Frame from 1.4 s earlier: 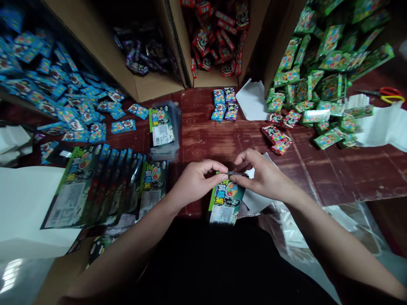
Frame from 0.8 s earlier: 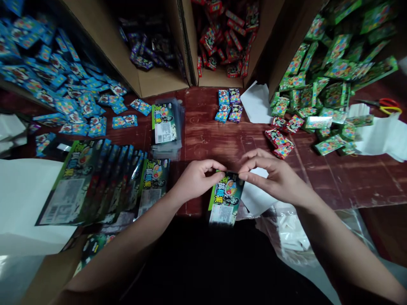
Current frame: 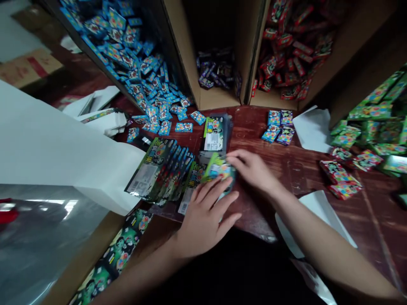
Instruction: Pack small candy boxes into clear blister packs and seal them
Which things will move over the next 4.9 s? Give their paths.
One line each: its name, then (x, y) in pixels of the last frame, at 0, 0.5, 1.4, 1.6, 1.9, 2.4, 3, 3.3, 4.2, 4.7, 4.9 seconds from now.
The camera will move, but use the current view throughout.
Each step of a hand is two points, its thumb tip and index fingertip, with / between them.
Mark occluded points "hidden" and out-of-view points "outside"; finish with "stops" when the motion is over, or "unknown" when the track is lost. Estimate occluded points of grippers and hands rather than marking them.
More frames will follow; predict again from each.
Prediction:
green printed blister pack: (216, 175) (188, 180) stops
green printed blister pack: (214, 134) (214, 134) (264, 192) (262, 194) (250, 184) (257, 188) (265, 187) (254, 200) (250, 180) stops
bunch of blue and purple candy boxes: (278, 135) (278, 135) (278, 135) (278, 135) (278, 135) (278, 135) (278, 135) (278, 135) (278, 131) (274, 141) (293, 135)
left hand: (235, 212)/(237, 191) (216, 170)/(216, 161) (274, 192)/(276, 185) (274, 188)/(271, 181) (266, 183)/(259, 176) (263, 190)/(259, 188) (267, 190)/(261, 194) (272, 208)/(268, 195) (267, 135)/(280, 123) (270, 147)/(275, 130) (270, 150)/(285, 123)
right hand: (229, 162)/(225, 161) (247, 165)/(234, 158) (285, 177)/(289, 161) (281, 178)/(285, 166) (278, 174)/(285, 163) (278, 180)/(284, 180) (291, 197)/(290, 196) (295, 196)/(293, 201) (280, 141)/(288, 120) (274, 147)/(280, 120) (292, 147)/(305, 118)

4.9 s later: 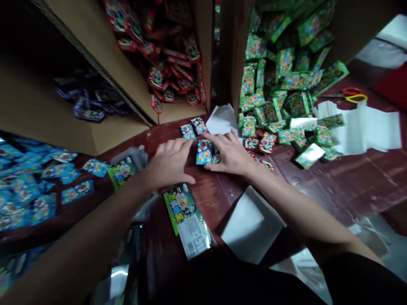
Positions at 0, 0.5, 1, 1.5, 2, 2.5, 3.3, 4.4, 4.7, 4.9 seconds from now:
green printed blister pack: (188, 220) (188, 221) (188, 209) (187, 201) (188, 199) stops
bunch of blue and purple candy boxes: (208, 153) (254, 219) (237, 209) (216, 185) (219, 179) (221, 174) (215, 181) hidden hidden hidden
red candy box pair: (267, 171) (267, 171) (267, 171) (267, 171) hidden hidden hidden (224, 187) (205, 231) (202, 247)
green candy box pair: (310, 156) (310, 156) (310, 156) (310, 156) (310, 156) (310, 156) (310, 156) (310, 152) (303, 167) (226, 262)
left hand: (195, 180)/(195, 144) (189, 234)/(208, 214) (200, 229)/(194, 189) (199, 216)/(185, 185) (203, 209)/(187, 182) (206, 208)/(189, 182) (209, 203)/(203, 178) (234, 191)/(233, 165) (213, 245)/(212, 209) (207, 268)/(203, 226)
right hand: (208, 172)/(206, 137) (242, 239)/(263, 187) (234, 228)/(223, 188) (228, 201)/(208, 171) (222, 176)/(200, 165) (226, 186)/(203, 162) (222, 194)/(204, 170) (302, 160)/(314, 136) (291, 183)/(300, 146) (245, 277)/(217, 237)

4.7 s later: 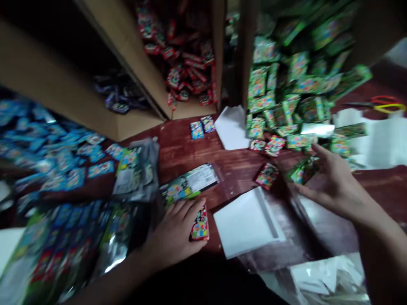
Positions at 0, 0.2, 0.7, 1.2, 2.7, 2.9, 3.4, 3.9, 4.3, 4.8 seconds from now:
green printed blister pack: (189, 184) (189, 184) (189, 184) (189, 189) (201, 209) (210, 225) (200, 238) (198, 241) (199, 239) (217, 228)
red candy box pair: (200, 222) (193, 239) (209, 247) (236, 234) hidden hidden hidden hidden hidden hidden
green candy box pair: (304, 170) (210, 252) (221, 256) (252, 246) hidden hidden hidden hidden hidden hidden
white sticker sheet: (248, 222) (248, 222) (248, 222) (248, 222) (248, 222) (248, 222) (248, 222) (248, 222) (248, 222) (295, 211)
left hand: (202, 234)/(206, 200) (195, 255)/(196, 216) (209, 274)/(210, 227) (205, 216)/(198, 177) (214, 221)/(202, 184) (216, 213)/(204, 182) (195, 199)/(198, 199) (197, 202)/(200, 203) (200, 202)/(202, 201) (213, 195)/(208, 193)
right hand: (288, 185)/(301, 148) (226, 266)/(203, 222) (218, 279)/(216, 229) (243, 261)/(240, 223) (228, 219)/(228, 182) (229, 203)/(227, 190) (218, 210)/(222, 200) (215, 210)/(215, 207) (217, 204)/(217, 203) (348, 213)/(338, 204)

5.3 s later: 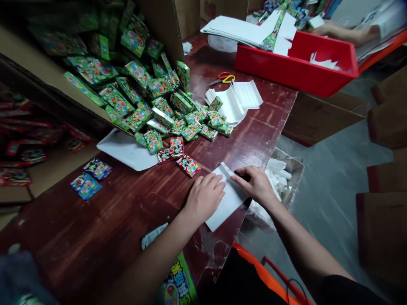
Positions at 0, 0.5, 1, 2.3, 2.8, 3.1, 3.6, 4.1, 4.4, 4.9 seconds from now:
green printed blister pack: (170, 269) (170, 269) (170, 269) outside outside (130, 256) outside (144, 296) (152, 296) outside
white sticker sheet: (224, 197) (220, 201) (215, 195) (166, 276) stops
blue candy box pair: hidden hidden hidden hidden hidden (105, 184) (122, 176) (67, 242) (52, 295) (65, 276)
left hand: (224, 191)/(226, 185) (213, 172)/(210, 170) (197, 168)/(203, 175) (131, 282)/(136, 265) (108, 293)/(103, 267) outside/(70, 303) outside/(107, 286) (112, 301)/(108, 275) (124, 298)/(117, 272) (119, 301)/(107, 271)
right hand: (231, 177)/(234, 173) (221, 175)/(221, 176) (213, 170)/(211, 155) (128, 284)/(103, 240) (136, 272)/(112, 234) (149, 240)/(165, 190) (131, 182)/(135, 149) (81, 239)/(57, 199) (86, 274)/(50, 212) (101, 260)/(80, 201)

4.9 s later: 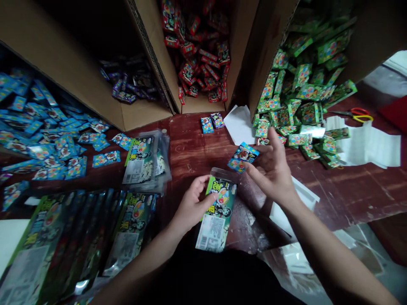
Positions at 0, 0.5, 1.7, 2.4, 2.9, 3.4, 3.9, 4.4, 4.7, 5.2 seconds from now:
green printed blister pack: (216, 213) (221, 214) (223, 224) (222, 222) (223, 226) (224, 230) (224, 230) (223, 232) (199, 237) (119, 226)
blue candy box pair: (244, 158) (228, 164) (223, 187) hidden hidden (229, 201) (228, 202) hidden hidden hidden
left hand: (219, 194)/(213, 174) (222, 197)/(216, 174) (223, 210)/(212, 183) (214, 199)/(216, 194) (217, 196)/(218, 196) (222, 198)/(225, 198) (222, 208)/(223, 203) (225, 204)/(227, 203) (202, 221)/(203, 202) (143, 242)/(148, 224)
right hand: (244, 165)/(266, 129) (238, 163)/(240, 140) (237, 187)/(234, 162) (238, 203)/(240, 183) (238, 200)/(242, 173) (238, 201)/(241, 168) (249, 206)/(251, 172) (234, 205)/(232, 196) (216, 196)/(212, 190) (167, 187)/(145, 180)

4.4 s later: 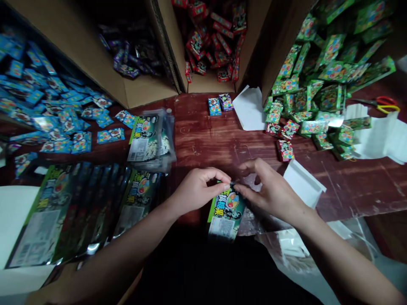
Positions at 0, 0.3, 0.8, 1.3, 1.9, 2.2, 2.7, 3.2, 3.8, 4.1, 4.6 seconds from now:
green printed blister pack: (226, 211) (202, 213) (123, 199) (124, 204) (124, 204) (124, 204) (124, 204) (124, 204) hidden hidden hidden
green printed blister pack: (143, 137) (143, 137) (143, 137) (157, 140) (212, 132) (212, 177) (227, 194) (218, 189) (216, 171) stops
stack of empty blister packs: (153, 141) (153, 141) (153, 141) (163, 146) (215, 142) (216, 133) stops
blue and purple candy boxes: (220, 104) (220, 104) (220, 104) (220, 104) (220, 104) (220, 104) (220, 104) (220, 104) (219, 107) (223, 99) (247, 148)
left hand: (230, 186)/(231, 185) (206, 199)/(208, 180) (147, 215)/(151, 200) (152, 141)/(142, 130) (208, 131)/(204, 120) (221, 171)/(229, 151) (242, 201)/(237, 187) (205, 167)/(194, 155) (196, 68)/(199, 66) (194, 72)/(194, 75) (234, 86)/(229, 91)
right hand: (238, 187)/(237, 178) (221, 177)/(217, 172) (170, 167)/(148, 158) (173, 151)/(179, 134) (226, 137)/(232, 116) (232, 157)/(233, 146) (264, 184)/(259, 172) (223, 165)/(223, 160) (228, 119)/(210, 97) (226, 111)/(217, 89) (250, 164)/(248, 128)

